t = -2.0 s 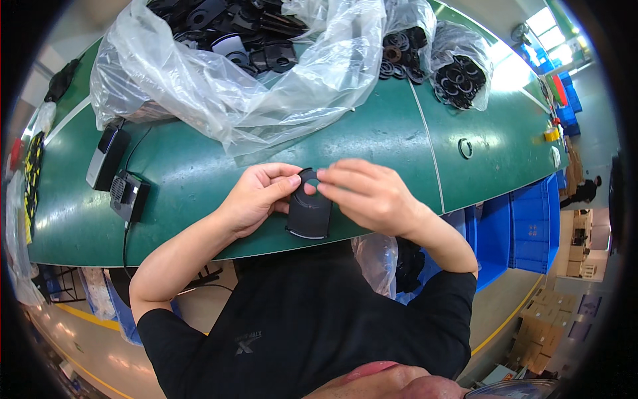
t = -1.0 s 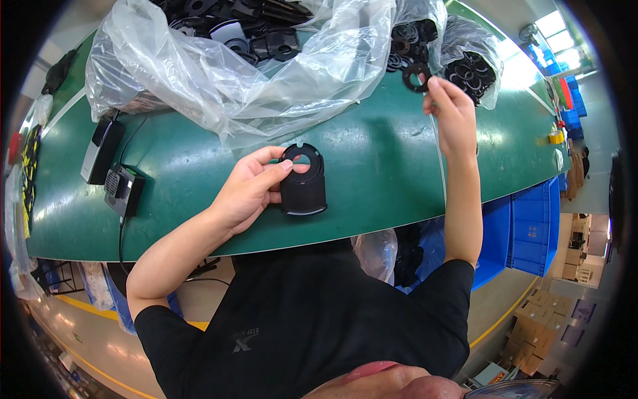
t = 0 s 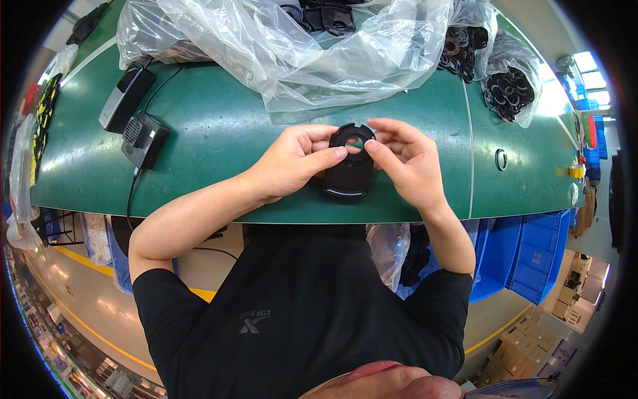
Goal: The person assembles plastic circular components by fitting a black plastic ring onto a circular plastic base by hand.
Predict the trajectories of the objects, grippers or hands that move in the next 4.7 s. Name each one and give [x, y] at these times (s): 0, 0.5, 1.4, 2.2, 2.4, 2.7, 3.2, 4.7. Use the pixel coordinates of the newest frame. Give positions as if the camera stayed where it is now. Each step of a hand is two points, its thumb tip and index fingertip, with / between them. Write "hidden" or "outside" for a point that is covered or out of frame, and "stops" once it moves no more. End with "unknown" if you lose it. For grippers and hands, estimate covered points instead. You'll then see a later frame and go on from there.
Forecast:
black C-shaped clip ring: [501, 160] [492, 163] [399, 155] [356, 138] [355, 137] [351, 140] [354, 152] [349, 136]
left hand: [346, 149]/[359, 142] [330, 142]/[343, 145] [334, 132]/[344, 126] [339, 139]/[356, 132] [338, 141]/[355, 133] [342, 144]/[354, 136] [347, 155]/[358, 149] [342, 153]/[350, 138]
right hand: [371, 144]/[371, 127] [481, 147]/[485, 142] [405, 170]/[411, 153] [357, 158]/[371, 116] [355, 158]/[369, 116] [353, 160]/[363, 118] [356, 146]/[354, 135] [358, 153]/[370, 124]

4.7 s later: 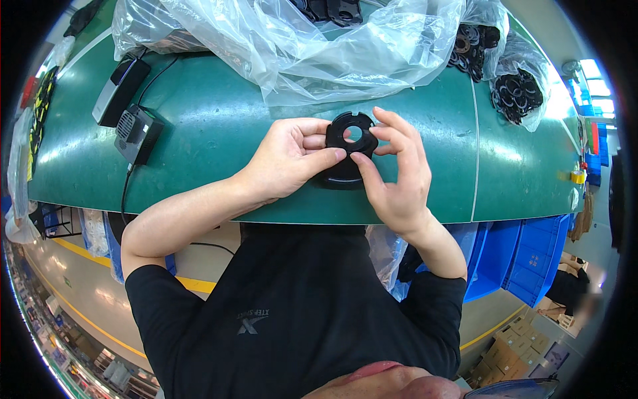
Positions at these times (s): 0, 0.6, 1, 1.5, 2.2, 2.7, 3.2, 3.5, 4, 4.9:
black plastic base plate: [347, 153] [348, 151] [353, 155] [356, 154] [354, 155] [350, 155] [344, 165] [337, 175] [334, 183] [337, 191]
black C-shaped clip ring: [352, 134] [353, 135] [358, 143] [359, 145] [357, 142] [353, 137] [345, 148] [337, 151] [333, 157] [353, 158]
left hand: [344, 152]/[353, 136] [342, 151]/[349, 129] [343, 161]/[353, 138] [345, 165]/[358, 138] [347, 165]/[358, 141] [343, 161]/[352, 136] [349, 156]/[356, 142] [346, 157]/[355, 144] [339, 156]/[346, 152] [341, 152]/[347, 156]
right hand: [361, 152]/[376, 123] [364, 154]/[375, 133] [366, 161]/[375, 151] [366, 170]/[372, 158] [366, 162]/[383, 144] [367, 157]/[371, 128] [367, 156]/[371, 150] [361, 159]/[364, 155] [355, 159]/[350, 152] [351, 159]/[346, 162]

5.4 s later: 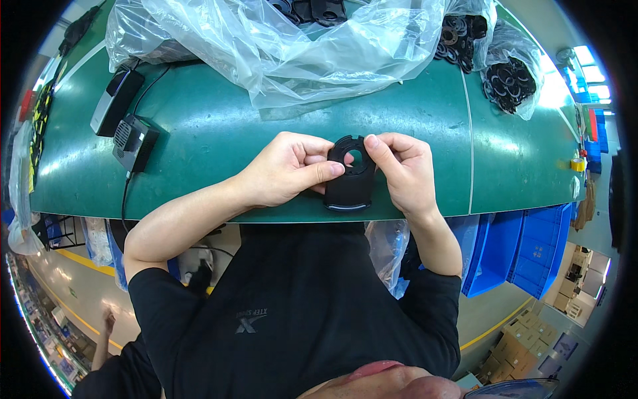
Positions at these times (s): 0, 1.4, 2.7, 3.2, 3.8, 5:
black plastic base plate: [350, 175] [401, 249] hidden hidden hidden hidden
black plastic base plate: [321, 10] [321, 10] [321, 10] [321, 13] [380, 72] [336, 152]
left hand: [342, 163]/[352, 161] [330, 150]/[342, 137] [342, 166]/[356, 158] [344, 172]/[357, 166] [330, 133]/[346, 118] [319, 127]/[324, 117]
right hand: [368, 139]/[360, 143] [418, 235]/[416, 225] [438, 117]/[432, 103] [312, 6]/outside [407, 66]/[408, 34] [449, 48]/[451, 46]

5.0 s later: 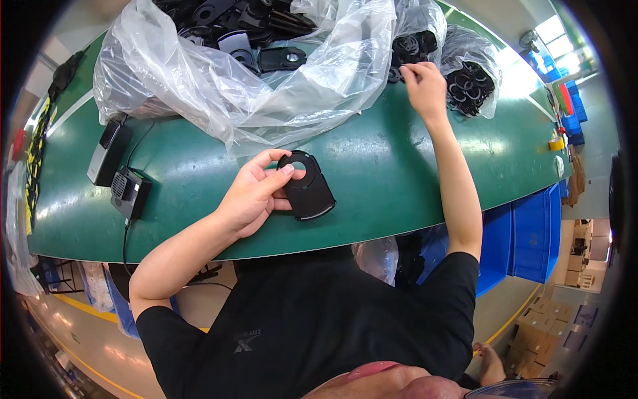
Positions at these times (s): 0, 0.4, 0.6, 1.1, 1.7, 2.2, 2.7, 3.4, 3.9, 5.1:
black plastic base plate: [306, 187] [312, 185] [311, 191] [314, 192] [315, 202] [314, 196] [312, 199] [310, 193] [308, 193] [305, 194]
flat black plastic ring: [404, 72] [315, 174] [313, 172] [315, 175] [310, 187] [308, 181] [308, 183] [308, 177] stops
black C-shaped clip ring: hidden hidden hidden hidden hidden [455, 90] [427, 107] [348, 165] [342, 165] [308, 174]
left hand: [290, 167]/[295, 157] [304, 175]/[315, 159] [301, 172]/[317, 161] [306, 177]/[318, 166] [301, 186]/[309, 179] [300, 179]/[306, 174] [300, 180]/[308, 175] [298, 173]/[309, 169] [300, 174]/[311, 167] [304, 178]/[318, 165]
right hand: [404, 68]/[406, 66] [331, 192]/[327, 177] [323, 193]/[321, 175] [335, 183]/[335, 163] [351, 161]/[350, 150] [452, 90]/[454, 90] [437, 121]/[438, 115] [351, 175]/[358, 145] [346, 180]/[350, 138] [318, 193]/[318, 157]

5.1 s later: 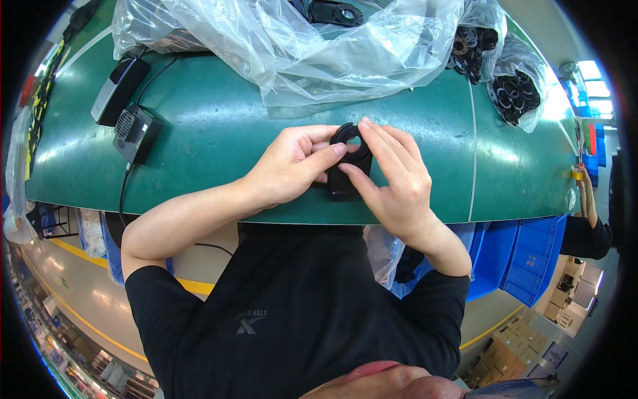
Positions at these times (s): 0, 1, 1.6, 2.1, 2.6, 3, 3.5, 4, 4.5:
black plastic base plate: [348, 164] [348, 178] [350, 152] [349, 147] [353, 150] [353, 153] [348, 157] [348, 163] [342, 173]
flat black plastic ring: [353, 144] [355, 162] [353, 133] [352, 132] [356, 135] [355, 142] [350, 143] [346, 147] [349, 152]
black C-shaped clip ring: [351, 142] [354, 157] [353, 132] [352, 131] [357, 135] [356, 142] [350, 142] [346, 144] [340, 153]
left hand: [344, 145]/[359, 133] [345, 154]/[356, 159] [346, 149]/[352, 131] [341, 151]/[351, 131] [342, 154]/[354, 132] [344, 163]/[356, 140] [344, 162]/[351, 143] [349, 168]/[356, 121] [341, 154]/[349, 145]
right hand: [356, 164]/[367, 125] [354, 144]/[352, 144] [358, 157]/[370, 117] [367, 150]/[375, 123] [370, 154]/[376, 142] [367, 158]/[380, 149] [360, 158]/[374, 116] [370, 148]/[376, 134] [358, 156]/[362, 150]

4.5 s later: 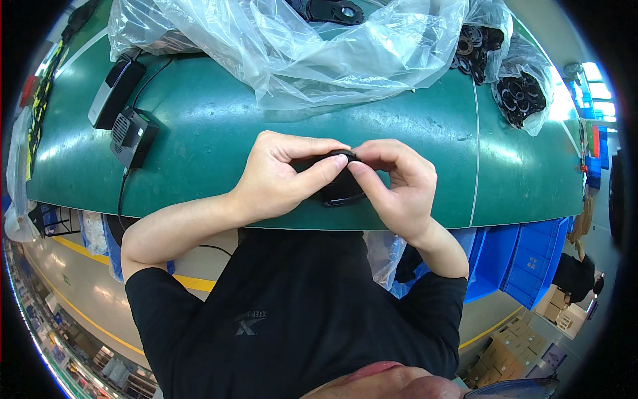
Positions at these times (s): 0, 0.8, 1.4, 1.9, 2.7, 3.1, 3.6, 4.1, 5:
black plastic base plate: [339, 180] [351, 183] [357, 171] [356, 169] [354, 192] [403, 256] hidden hidden hidden
flat black plastic ring: [346, 158] [349, 166] [358, 153] [356, 151] [353, 174] [402, 247] hidden hidden hidden
black C-shaped clip ring: [337, 159] [349, 161] [358, 150] [356, 149] [353, 172] [403, 246] hidden hidden hidden
black plastic base plate: [335, 11] [335, 11] [335, 11] [335, 11] [335, 11] [335, 11] [335, 11] [335, 11] outside
left hand: [337, 160]/[346, 150] [345, 159]/[358, 146] [345, 158]/[358, 152] [344, 153]/[358, 151] [343, 160]/[353, 173] [329, 151]/[345, 143] [330, 183]/[343, 171] [340, 171]/[360, 152] [321, 171]/[339, 151]
right hand: [356, 162]/[360, 156] [364, 151]/[360, 152] [363, 160]/[361, 137] [364, 154]/[358, 139] [376, 174]/[367, 166] [416, 248]/[414, 239] [401, 271]/[402, 272] [436, 270]/[432, 263] outside

